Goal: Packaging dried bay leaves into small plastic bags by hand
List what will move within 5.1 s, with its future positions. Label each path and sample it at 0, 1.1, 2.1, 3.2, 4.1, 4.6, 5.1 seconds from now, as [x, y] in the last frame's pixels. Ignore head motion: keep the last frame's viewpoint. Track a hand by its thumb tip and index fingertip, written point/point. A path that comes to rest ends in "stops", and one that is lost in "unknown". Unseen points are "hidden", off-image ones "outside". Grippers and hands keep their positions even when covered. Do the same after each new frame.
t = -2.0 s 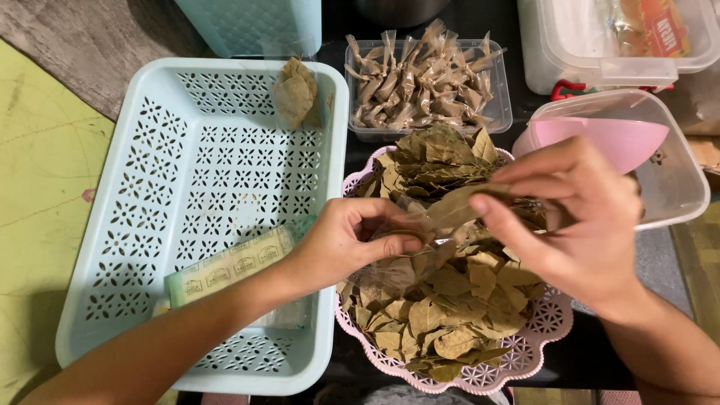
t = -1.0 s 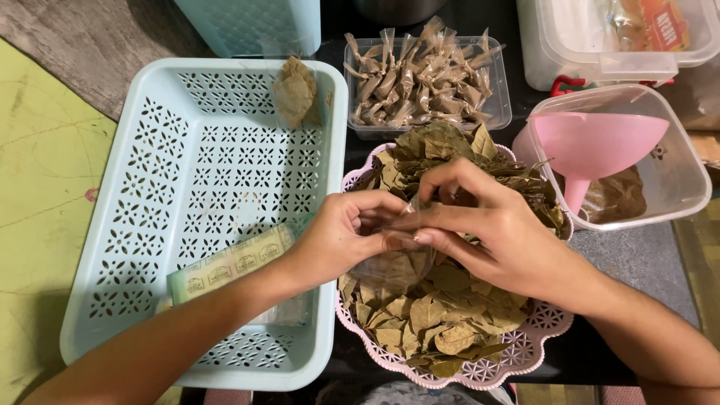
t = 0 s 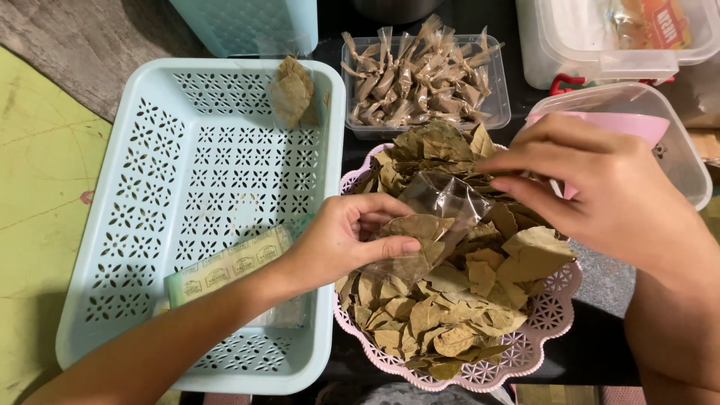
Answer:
clear plastic bag of bay leaves: [428, 228] [430, 228] [425, 248] [414, 243] [412, 245] [405, 248] [416, 226]
dried bay leaf: hidden hidden [454, 224] [418, 231] hidden hidden hidden
left hand: [411, 248]/[416, 224] [411, 252]/[417, 226] [412, 261]/[420, 237] [412, 259]/[416, 237] [413, 260]/[418, 239] [413, 255]/[421, 225] [408, 241]/[419, 223]
right hand: [496, 183]/[478, 166] [506, 203]/[508, 194] [479, 203]/[471, 182] [448, 213]/[436, 211] [448, 224]/[438, 213] [424, 226]/[423, 215] [451, 194]/[450, 188]

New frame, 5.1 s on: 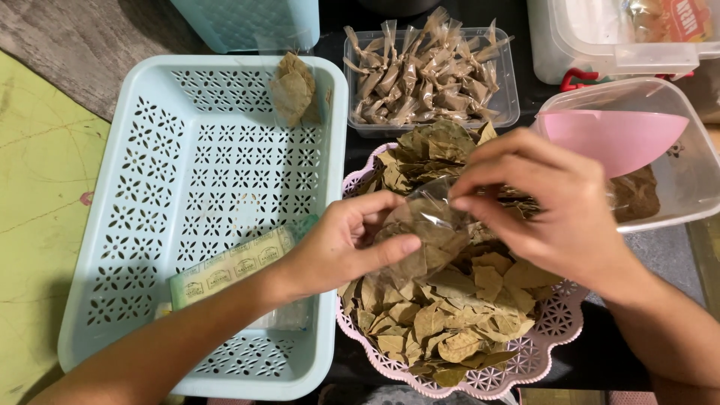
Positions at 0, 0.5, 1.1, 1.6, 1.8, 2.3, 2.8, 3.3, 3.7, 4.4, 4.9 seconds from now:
clear plastic bag of bay leaves: [421, 231] [407, 240] [421, 230] [429, 227] [431, 227] [428, 228] [430, 231] [415, 240] [411, 234] [422, 224] [435, 217]
narrow dried bay leaf: hidden hidden hidden hidden hidden [536, 138] [475, 193] [423, 225] [415, 222] [423, 219] [439, 204]
left hand: [412, 246]/[424, 227] [411, 252]/[419, 198] [415, 256]/[422, 218] [414, 263]/[423, 215] [415, 262]/[425, 218] [414, 263]/[425, 216] [417, 263]/[425, 223] [413, 256]/[417, 221] [411, 255]/[415, 218] [414, 245]/[422, 218] [407, 228]/[413, 214]
right hand: [457, 198]/[457, 192] [431, 220]/[434, 208] [471, 232]/[463, 213] [489, 203]/[492, 185] [488, 208]/[493, 193] [566, 146]/[589, 127] [499, 179]/[507, 155] [441, 216]/[445, 194] [439, 224]/[438, 201] [462, 189]/[459, 173] [485, 169]/[490, 144]

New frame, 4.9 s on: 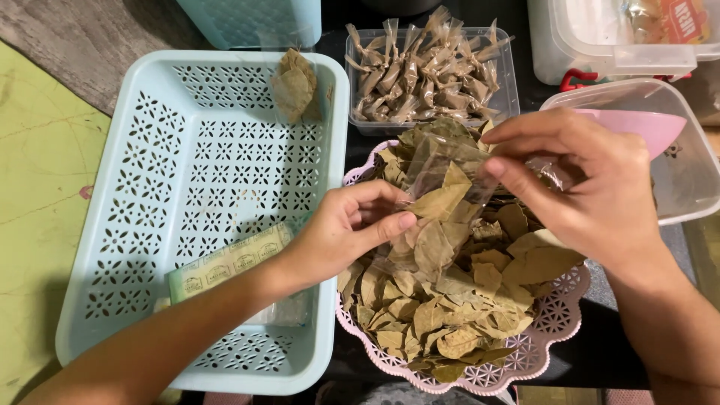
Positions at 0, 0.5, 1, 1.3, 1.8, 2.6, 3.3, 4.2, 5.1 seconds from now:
clear plastic bag of bay leaves: [436, 211] [409, 192] [376, 165] [343, 138] [299, 99] [292, 94] stops
green pack of plastic bags: [232, 262] [232, 262] [232, 262] [232, 262] [232, 262] [232, 262] [322, 243] [384, 253] [393, 242]
narrow dried bay leaf: [439, 201] [414, 164] [375, 136] [338, 113] hidden hidden hidden hidden hidden
left hand: [408, 225]/[413, 211] [381, 189]/[388, 181] [356, 163]/[356, 153] [327, 149]/[330, 129] [277, 113]/[282, 99] [294, 247]/[292, 208] [309, 218]/[331, 209] [395, 291]/[389, 168] [382, 302]/[396, 207]
right hand: [486, 166]/[491, 141] [496, 160]/[480, 140] [493, 166]/[475, 154] [490, 172]/[474, 159] [476, 185]/[464, 183] [464, 194]/[455, 181] [456, 218]/[447, 202] [443, 240]/[424, 211] [453, 212]/[453, 198]

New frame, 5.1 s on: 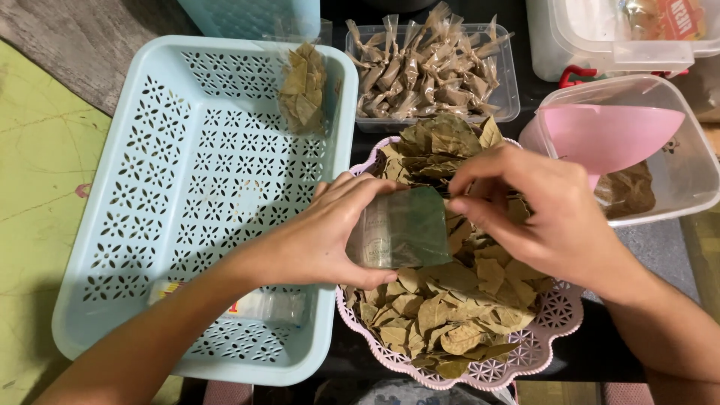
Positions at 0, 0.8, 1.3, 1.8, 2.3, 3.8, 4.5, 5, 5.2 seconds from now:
green pack of plastic bags: [399, 230] [393, 249] [397, 266] [397, 269] [398, 266] [396, 226] [392, 245] [395, 256] [399, 250]
left hand: [387, 292]/[401, 200] [397, 295]/[413, 223] [396, 296]/[420, 243] [397, 295]/[414, 259] [397, 298]/[405, 268] [394, 266]/[410, 215] [419, 296]/[426, 217] [412, 324]/[416, 230] [396, 320]/[406, 219]
right hand: [459, 201]/[459, 187] [403, 266]/[396, 232] [407, 264]/[391, 243] [408, 270]/[386, 255] [408, 267]/[390, 236] [443, 220]/[452, 197] [429, 265]/[426, 238] [428, 268]/[405, 247] [426, 233]/[431, 238]

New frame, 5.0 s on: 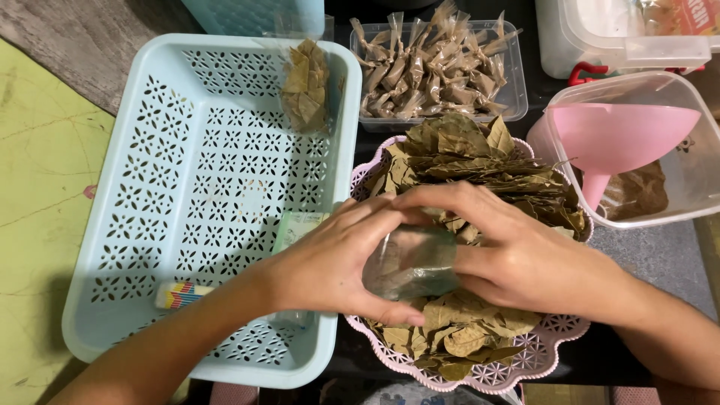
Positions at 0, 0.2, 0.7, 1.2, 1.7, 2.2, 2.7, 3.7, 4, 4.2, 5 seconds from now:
green pack of plastic bags: [401, 261] [405, 253] [392, 236] [364, 251] [364, 251] [370, 251] [373, 245] [234, 258] stops
small clear plastic bag: hidden hidden hidden hidden hidden hidden [413, 201] [414, 234] [408, 242] [398, 233] [391, 192]
left hand: [417, 328]/[422, 232] [401, 323]/[412, 221] [365, 283]/[383, 202] [349, 290]/[362, 248] [356, 304]/[382, 253] [357, 305]/[384, 223] [361, 301]/[384, 225] [380, 251]/[390, 189] [406, 227]/[410, 230] [389, 220]/[389, 222] [284, 182]/[287, 200]
right hand: [434, 272]/[410, 251] [432, 236]/[437, 241] [424, 240]/[419, 230] [404, 271]/[362, 251] [381, 260]/[380, 238] [391, 252]/[380, 232] [448, 200]/[441, 198] [462, 204]/[461, 208] [445, 202]/[438, 195] [447, 195]/[442, 190] [434, 178]/[413, 144]

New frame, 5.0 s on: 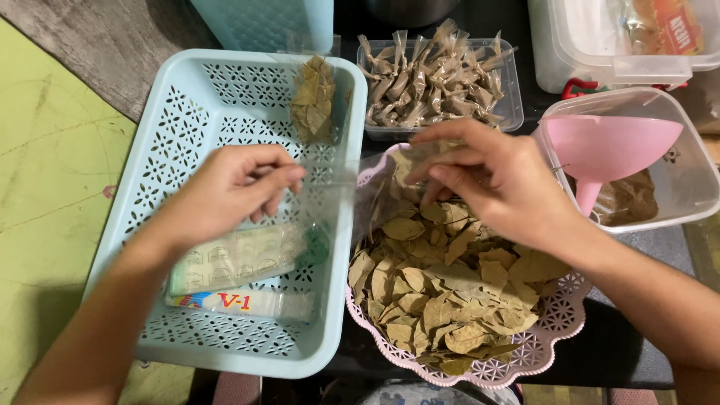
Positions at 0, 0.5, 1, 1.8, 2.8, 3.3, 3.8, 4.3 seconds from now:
small clear plastic bag: [394, 191] [402, 205] [410, 229] [420, 255] [414, 242] [408, 254] [409, 255] [406, 247]
small clear plastic bag: [324, 180] [294, 233] hidden hidden hidden hidden hidden hidden
long dried bay leaf: hidden hidden hidden hidden [502, 147] [485, 176] [451, 202] [415, 232]
left hand: [295, 182]/[297, 199] [266, 228]/[264, 243] [355, 189]/[356, 154] [433, 260]/[433, 252] [426, 248]/[428, 241] [425, 248]/[428, 236] [428, 247]/[432, 236] [420, 239]/[430, 229]
right hand: [434, 179]/[415, 148] [440, 193]/[434, 199] [444, 221]/[434, 219] [497, 162]/[492, 155] [522, 153]/[555, 91] [503, 192]/[521, 124] [470, 200]/[475, 176] [448, 239]/[440, 225]

